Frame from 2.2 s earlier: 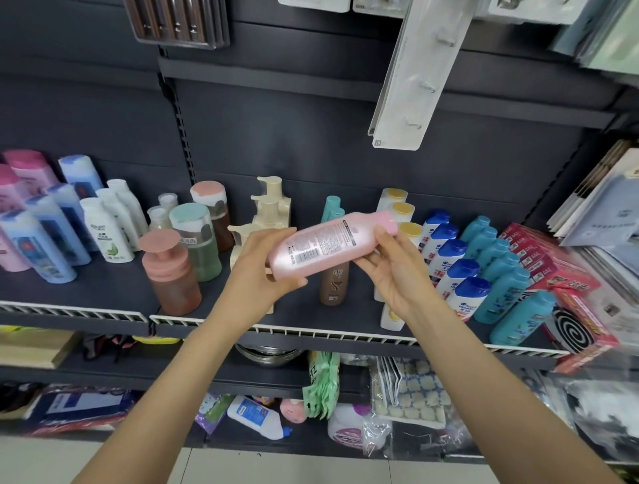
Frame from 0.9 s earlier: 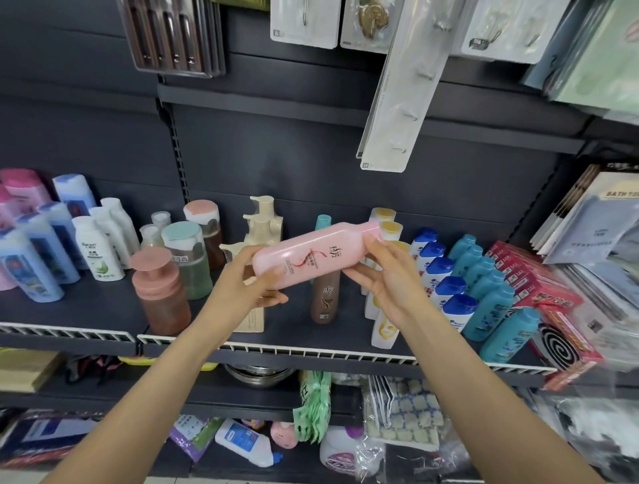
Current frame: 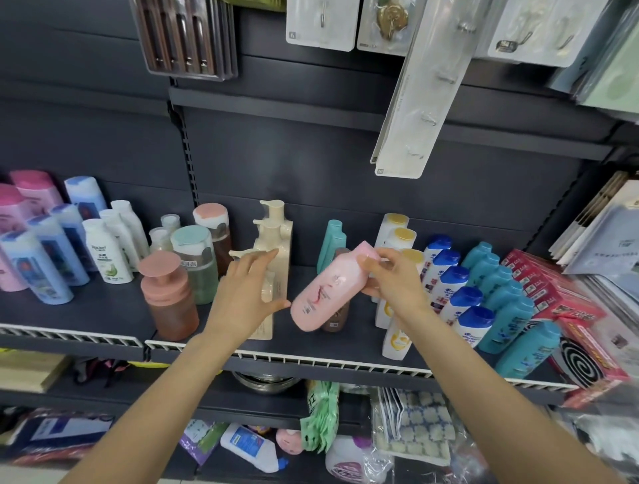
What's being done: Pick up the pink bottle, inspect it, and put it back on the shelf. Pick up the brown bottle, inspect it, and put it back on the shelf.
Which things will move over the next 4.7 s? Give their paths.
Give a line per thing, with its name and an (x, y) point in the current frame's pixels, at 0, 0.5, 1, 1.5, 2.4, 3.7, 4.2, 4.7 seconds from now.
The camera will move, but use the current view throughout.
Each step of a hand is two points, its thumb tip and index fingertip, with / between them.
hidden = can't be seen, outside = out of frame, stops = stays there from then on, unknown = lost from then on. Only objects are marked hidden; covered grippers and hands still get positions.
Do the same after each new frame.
pink bottle: (332, 288) (335, 314) stops
brown bottle: (337, 317) (337, 317) (337, 317) (337, 317) (334, 265) (336, 209) stops
left hand: (289, 299)/(274, 244) (273, 306)/(266, 254) (259, 320)/(257, 263) (262, 317)/(259, 263) (290, 248)/(282, 219) (309, 232)/(298, 212) (308, 250)/(297, 203) (306, 245)/(294, 199)
right hand: (362, 256)/(364, 248) (338, 295)/(335, 283) (339, 301)/(336, 287) (338, 296)/(339, 279) (337, 277)/(337, 263) (377, 206)/(369, 208) (381, 211)/(376, 192) (381, 208)/(377, 189)

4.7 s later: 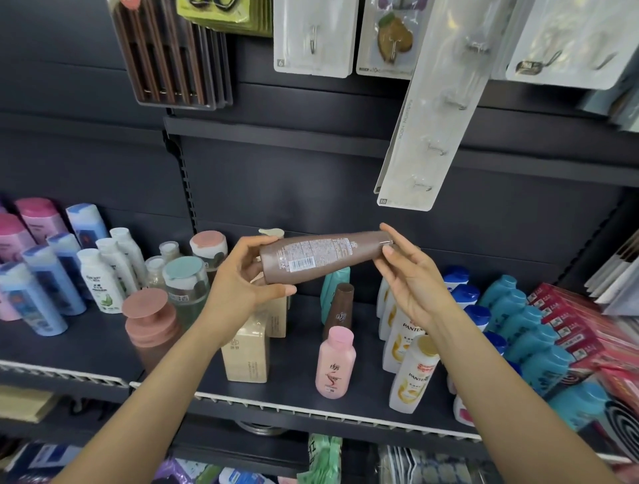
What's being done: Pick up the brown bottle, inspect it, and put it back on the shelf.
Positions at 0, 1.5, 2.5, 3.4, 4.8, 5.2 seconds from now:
brown bottle: (323, 255) (338, 317) stops
brown bottle: (339, 307) (339, 307) (338, 301) (332, 292) (338, 252) (336, 250)
left hand: (294, 293)/(282, 240) (252, 322)/(251, 290) (275, 295)/(274, 268) (288, 279)/(279, 247) (308, 282)/(298, 235) (301, 285)/(295, 234)
right hand: (383, 247)/(380, 225) (333, 307)/(343, 295) (341, 286)/(346, 277) (338, 274)/(341, 263) (388, 242)/(383, 229) (387, 242)/(387, 219)

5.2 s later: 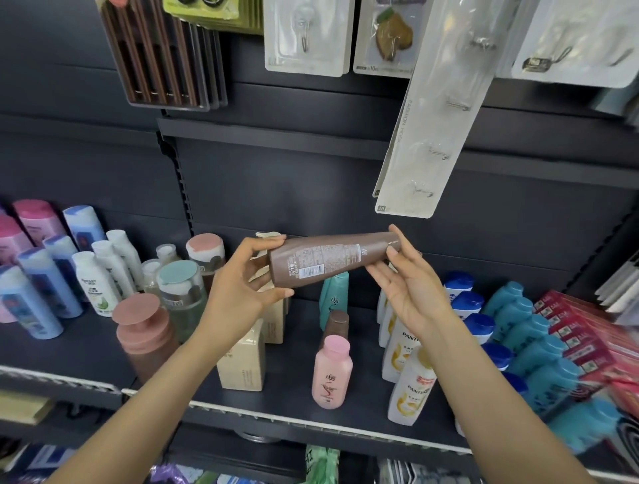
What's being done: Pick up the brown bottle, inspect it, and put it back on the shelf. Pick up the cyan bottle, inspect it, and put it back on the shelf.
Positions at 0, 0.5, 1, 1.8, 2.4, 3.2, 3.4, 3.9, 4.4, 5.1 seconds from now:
brown bottle: (332, 257) (333, 249) (337, 255) (341, 283) (338, 308) stops
cyan bottle: (335, 296) (335, 296) (335, 296) (335, 296) (335, 296) (335, 296) (335, 296) (336, 288) (353, 287) (325, 248)
left hand: (293, 295)/(286, 241) (288, 268)/(284, 244) (283, 248)/(301, 273) (285, 283)/(280, 249) (274, 293)/(272, 253) (284, 276)/(281, 253) (321, 265)/(325, 254) (343, 282)/(341, 266) (356, 267)/(356, 257) (294, 223)/(291, 215)
right hand: (385, 250)/(386, 225) (384, 245)/(382, 227) (389, 227)/(380, 220) (339, 263)/(340, 251) (335, 305)/(335, 290) (344, 293)/(346, 276) (381, 269)/(379, 256) (401, 281)/(397, 263) (400, 281)/(397, 262) (369, 252)/(359, 260)

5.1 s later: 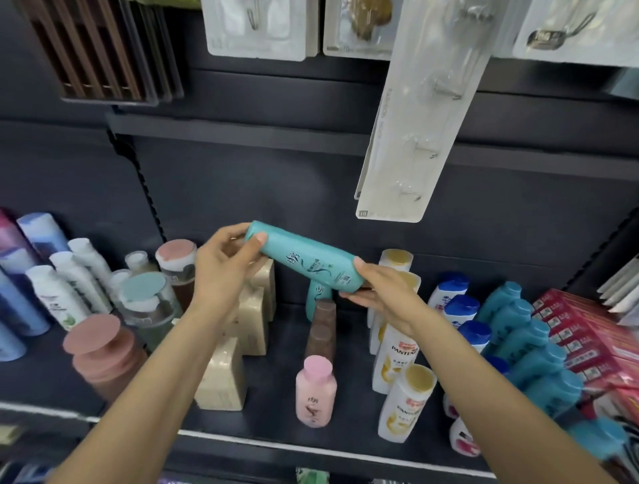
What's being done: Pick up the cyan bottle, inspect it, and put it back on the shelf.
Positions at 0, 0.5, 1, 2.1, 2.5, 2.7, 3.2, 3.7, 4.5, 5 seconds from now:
cyan bottle: (305, 256) (308, 266) (305, 262) (308, 253) (301, 256) (313, 266) (323, 292) stops
cyan bottle: (318, 296) (318, 296) (318, 296) (318, 296) (318, 296) (318, 296) (318, 296) (318, 296) (327, 263) (326, 265)
left hand: (263, 234)/(258, 226) (252, 242)/(258, 248) (256, 273)/(251, 241) (255, 239)/(259, 221) (272, 239)/(272, 221) (297, 246)/(299, 226) (327, 276)/(330, 263) (328, 285)/(333, 273) (328, 259)/(323, 251) (327, 268)/(321, 262)
right hand: (351, 262)/(341, 271) (355, 269)/(351, 257) (356, 276)/(353, 250) (342, 283)/(354, 254) (370, 272)/(368, 251) (388, 268)/(386, 248) (387, 275)/(388, 251) (382, 279)/(386, 253) (380, 273)/(383, 246) (381, 274)/(383, 247)

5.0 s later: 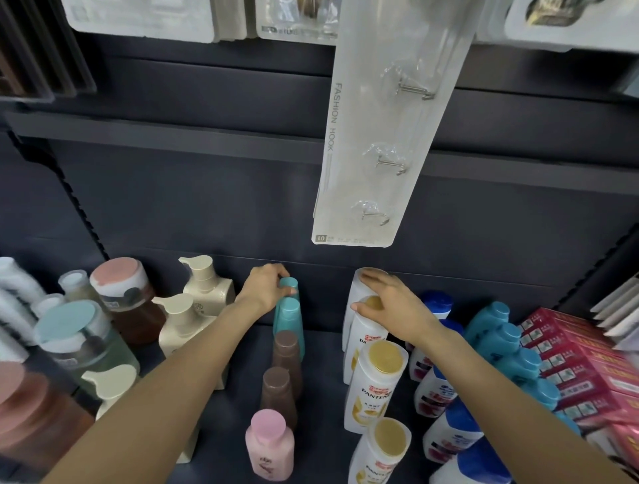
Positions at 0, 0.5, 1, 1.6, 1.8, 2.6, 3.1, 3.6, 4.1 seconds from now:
cyan bottle: (288, 291) (289, 284) (242, 280) (201, 320) (198, 322) (162, 349) (193, 327) (220, 288) (277, 269)
left hand: (293, 290)/(287, 282) (283, 260)/(281, 245) (195, 246)/(198, 235) (145, 287)/(166, 295) (141, 293)/(156, 289) (111, 317)/(128, 299) (140, 301)/(144, 276) (186, 267)/(179, 247) (269, 257)/(267, 229)
right hand: (352, 300)/(356, 266) (337, 299)/(343, 265) (294, 303)/(294, 277) (285, 308)/(288, 277) (297, 293)/(295, 269) (281, 308)/(272, 297) (287, 287)/(280, 314) (316, 298)/(326, 283) (348, 300)/(354, 268)

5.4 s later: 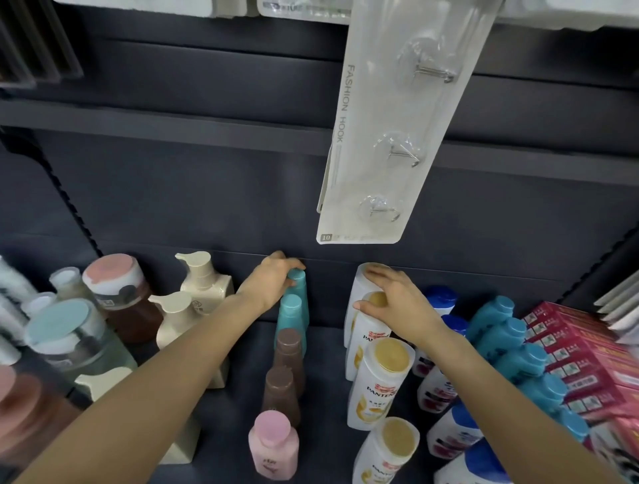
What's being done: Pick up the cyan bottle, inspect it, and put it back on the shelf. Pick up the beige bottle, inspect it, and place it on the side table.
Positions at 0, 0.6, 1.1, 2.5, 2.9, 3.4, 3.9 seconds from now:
beige pump bottle: (145, 423) (145, 423) (145, 423) (85, 450) (78, 418) (106, 396) (98, 407)
left hand: (288, 279)/(302, 267) (299, 272)/(302, 260) (231, 327)/(234, 310) outside (8, 478)/(23, 414) (43, 458)/(28, 396) outside/(57, 360)
right hand: (353, 299)/(361, 263) (351, 295)/(358, 262) (270, 318)/(264, 304) (38, 418)/(36, 400) (43, 398)/(44, 354) (96, 386)/(102, 396) (92, 410)/(86, 384)

